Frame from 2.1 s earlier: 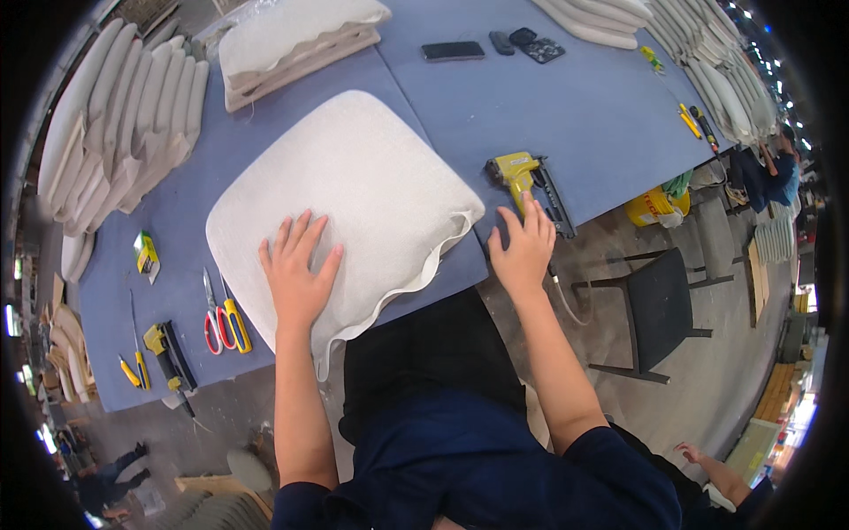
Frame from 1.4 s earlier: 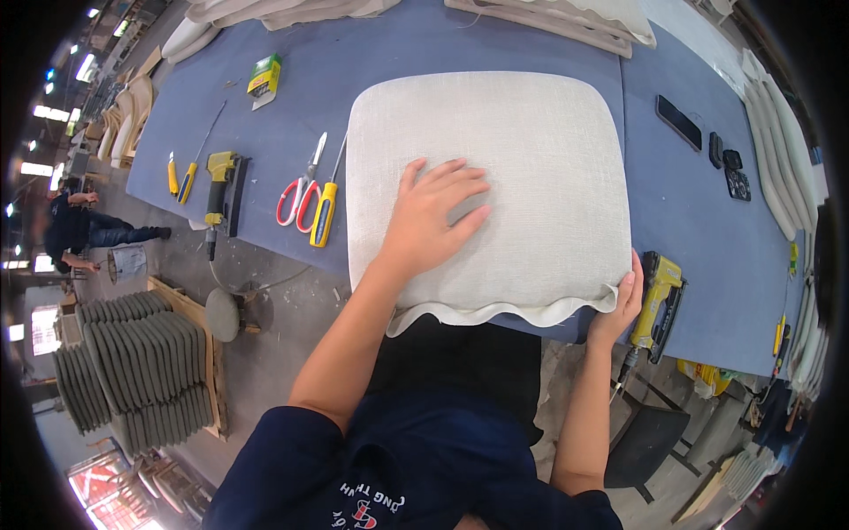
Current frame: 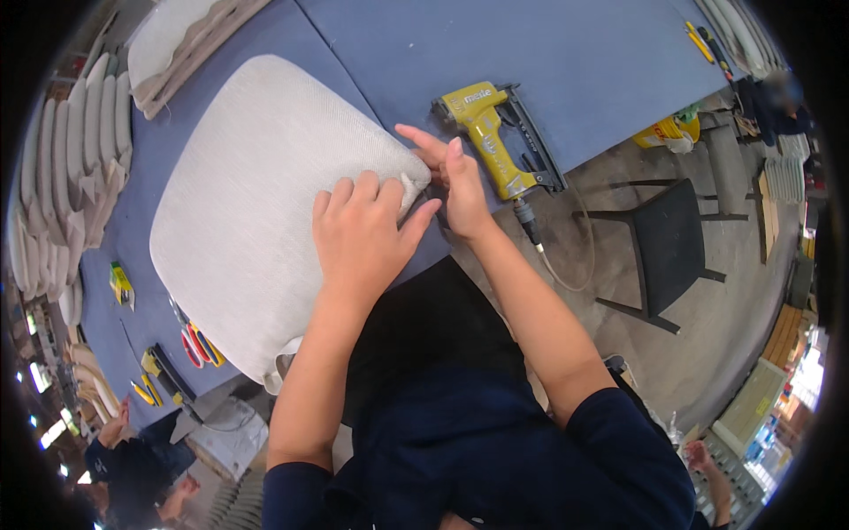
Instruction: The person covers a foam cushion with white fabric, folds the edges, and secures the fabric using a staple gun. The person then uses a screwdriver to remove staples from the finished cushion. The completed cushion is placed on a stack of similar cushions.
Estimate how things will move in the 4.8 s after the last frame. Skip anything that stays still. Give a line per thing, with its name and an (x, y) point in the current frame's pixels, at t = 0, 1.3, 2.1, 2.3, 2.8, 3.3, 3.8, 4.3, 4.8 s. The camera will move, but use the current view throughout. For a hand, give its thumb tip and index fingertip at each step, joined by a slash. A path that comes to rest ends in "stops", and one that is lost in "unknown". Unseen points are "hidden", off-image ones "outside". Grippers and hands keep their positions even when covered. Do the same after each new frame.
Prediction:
white fabric-covered seat cushion: (281, 205) (105, 372) (124, 372) (126, 370) (127, 375) (130, 320) (274, 234) (272, 229) (264, 239)
left hand: (421, 204)/(390, 211) (124, 501)/(92, 459) (147, 485)/(117, 447) (147, 483)/(120, 444) (157, 485)/(126, 450) (146, 467)/(181, 420) (421, 243)/(386, 253) (413, 232)/(378, 251) (415, 221)/(388, 240)
right hand: (458, 134)/(398, 136) (432, 144)/(415, 150) (427, 142)/(417, 148) (427, 141)/(416, 147) (427, 141)/(416, 148) (436, 137)/(422, 145) (482, 117)/(437, 118) (476, 114)/(435, 118) (464, 124)/(439, 120)

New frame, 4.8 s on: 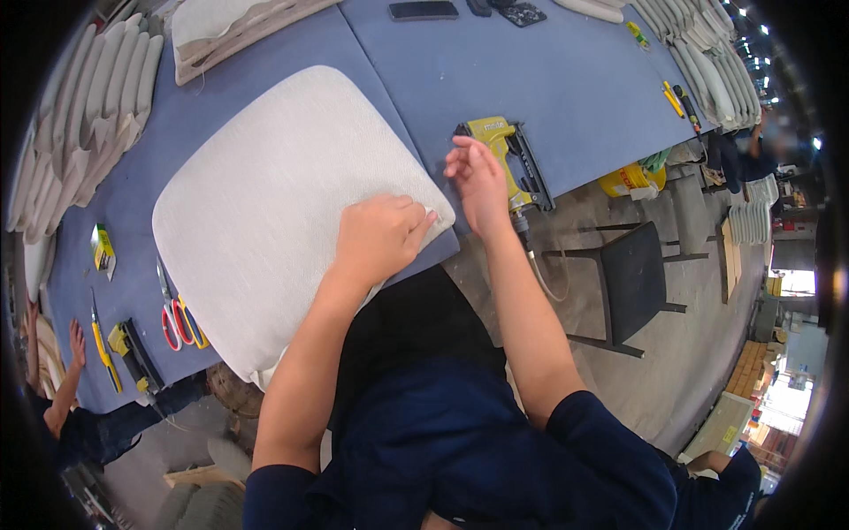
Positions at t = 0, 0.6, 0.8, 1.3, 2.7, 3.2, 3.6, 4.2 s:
white fabric-covered seat cushion: (295, 212) (288, 214) (288, 216) (293, 209) (311, 185) (295, 201) (294, 213) (298, 210)
yellow pneumatic staple gun: (508, 159) (502, 156) (525, 207) (482, 265) (467, 255) (469, 255) (501, 279) (466, 278)
left hand: (434, 216)/(408, 231) (433, 221)/(420, 230) (431, 218)/(419, 225) (434, 216)/(419, 222) (411, 209)/(391, 216) (412, 209)/(392, 216) (424, 223)/(405, 230) (426, 221)/(410, 227)
right hand: (477, 147)/(456, 142) (499, 182)/(510, 152) (509, 218)/(513, 212) (463, 286)/(471, 277) (461, 276)/(469, 272) (463, 275)/(472, 272) (480, 293)/(481, 280) (457, 302)/(461, 271)

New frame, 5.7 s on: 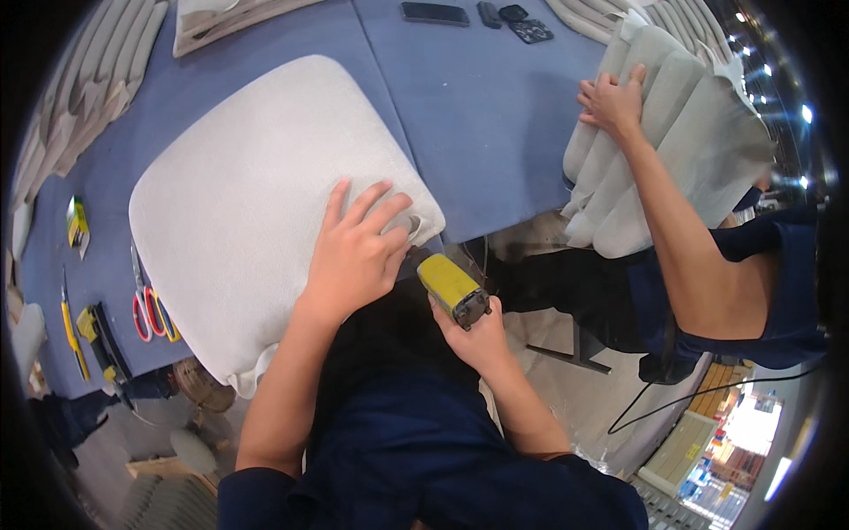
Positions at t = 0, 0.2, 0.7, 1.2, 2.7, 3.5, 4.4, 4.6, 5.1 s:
white fabric-covered seat cushion: (272, 209) (273, 211) (274, 211) (273, 215) (274, 212) (281, 202) (270, 213) (269, 215) (305, 173)
yellow pneumatic staple gun: (451, 288) (448, 291) (445, 285) (441, 293) (431, 299) (432, 310) (501, 157) (493, 156) (498, 151)
left hand: (404, 238)/(394, 240) (402, 235)/(392, 240) (399, 241)/(391, 242) (394, 242)/(392, 244) (385, 242)/(374, 249) (387, 243)/(376, 252) (205, 341)/(184, 321) (183, 345)/(167, 322) (253, 280)/(232, 257)
right hand: (430, 305)/(437, 287) (430, 310)/(435, 290) (426, 303)/(431, 289) (424, 310)/(430, 291) (417, 327)/(423, 297) (419, 330)/(421, 303) (491, 176)/(503, 144) (479, 178)/(489, 144) (480, 175)/(492, 142)

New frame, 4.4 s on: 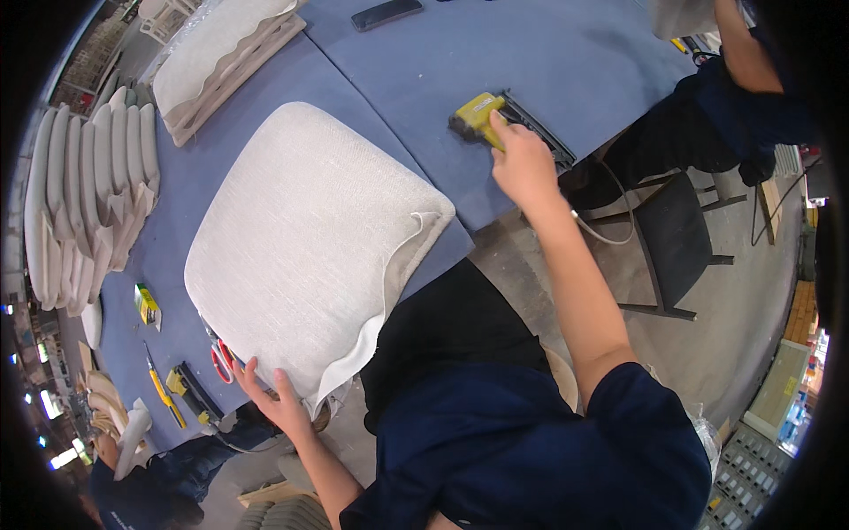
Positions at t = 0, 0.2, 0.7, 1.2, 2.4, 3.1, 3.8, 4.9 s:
white fabric-covered seat cushion: (308, 249) (307, 251) (321, 208) (316, 203) (216, 147) (186, 193) (315, 209) (318, 214)
yellow pneumatic staple gun: (501, 127) (493, 129) (497, 122) (495, 123) (491, 127) (494, 126) (511, 248) (478, 249)
left hand: (277, 371)/(255, 359) (255, 379)/(240, 363) (303, 312)/(280, 297) (336, 322)/(327, 324) (190, 153)/(204, 185) (179, 237)/(199, 252) (420, 223)/(403, 231) (423, 218)/(408, 230)
right hand: (499, 150)/(499, 113) (488, 155)/(484, 118) (489, 152)/(487, 116) (490, 149)/(488, 113) (489, 153)/(488, 114) (493, 149)/(493, 113) (493, 275)/(491, 260) (466, 276)/(468, 257)

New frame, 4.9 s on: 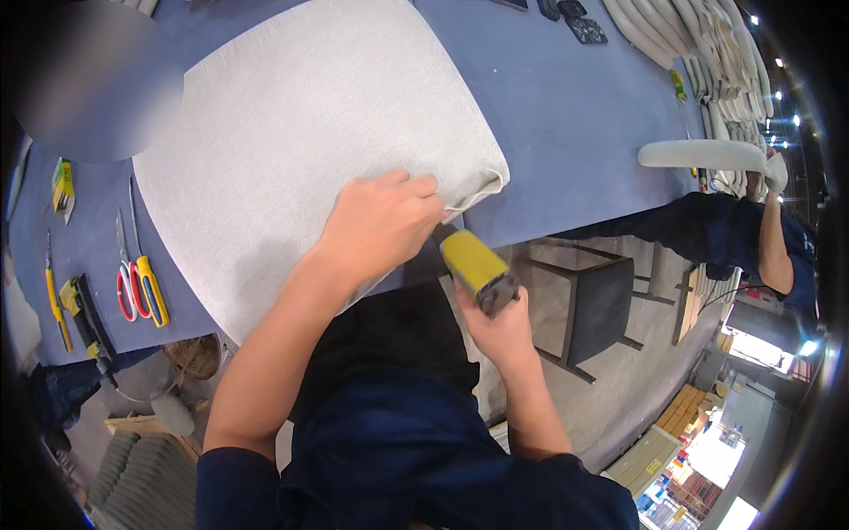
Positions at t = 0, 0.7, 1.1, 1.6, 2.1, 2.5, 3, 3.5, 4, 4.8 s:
yellow pneumatic staple gun: (476, 269) (469, 270) (470, 274) (476, 270) (464, 275) (458, 264) (453, 277) (445, 273) (448, 287) (444, 292)
left hand: (439, 215)/(417, 220) (432, 211)/(410, 215) (429, 214)/(411, 220) (422, 228)/(403, 230) (420, 223)/(400, 229) (418, 224)/(400, 230) (417, 225)/(393, 230) (409, 224)/(396, 229) (400, 234)/(385, 238) (398, 235)/(378, 237)
right hand: (453, 291)/(462, 272) (447, 293)/(455, 280) (447, 298)/(457, 282) (454, 288)/(457, 274) (440, 298)/(448, 282) (441, 286)/(442, 270) (433, 306)/(440, 282) (428, 302)/(433, 279) (429, 311)/(435, 290) (423, 318)/(430, 297)

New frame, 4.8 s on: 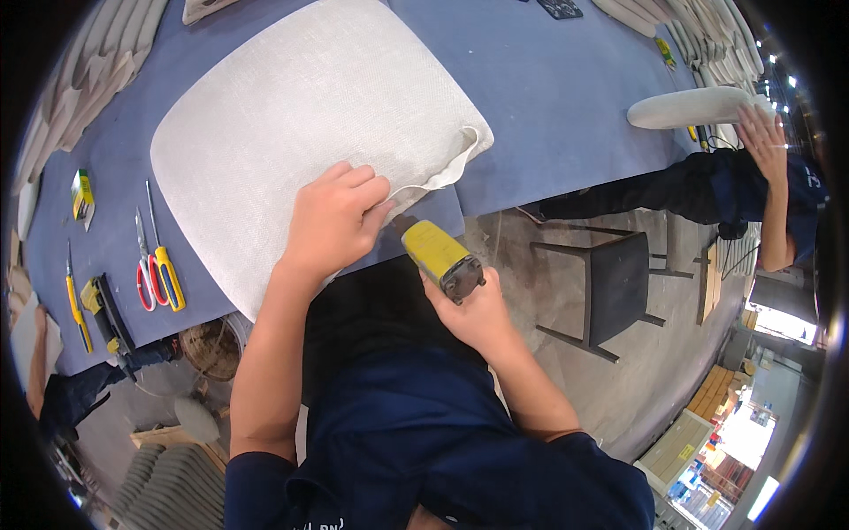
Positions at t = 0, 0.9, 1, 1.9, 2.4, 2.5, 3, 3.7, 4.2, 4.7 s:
white fabric-covered seat cushion: (316, 139) (313, 143) (313, 144) (309, 147) (320, 135) (315, 146) (323, 124) (331, 119) (332, 119) (332, 110)
yellow pneumatic staple gun: (442, 258) (430, 265) (427, 265) (422, 269) (463, 244) (486, 231) (491, 226) (540, 174) (552, 181) (554, 189)
left hand: (391, 204)/(372, 206) (378, 203)/(366, 205) (379, 204)/(366, 205) (381, 204)/(368, 205) (297, 223)/(295, 218) (234, 254)/(230, 240) (254, 220)/(243, 202) (248, 228)/(238, 200) (243, 225)/(237, 206) (406, 199)/(370, 183)
right hand: (423, 285)/(428, 265) (415, 296)/(420, 265) (414, 298)/(418, 264) (408, 298)/(412, 270) (443, 256)/(445, 242) (466, 247)/(470, 234) (472, 236)/(475, 227) (527, 184)/(535, 188) (534, 185)/(535, 192) (535, 191)/(535, 198)

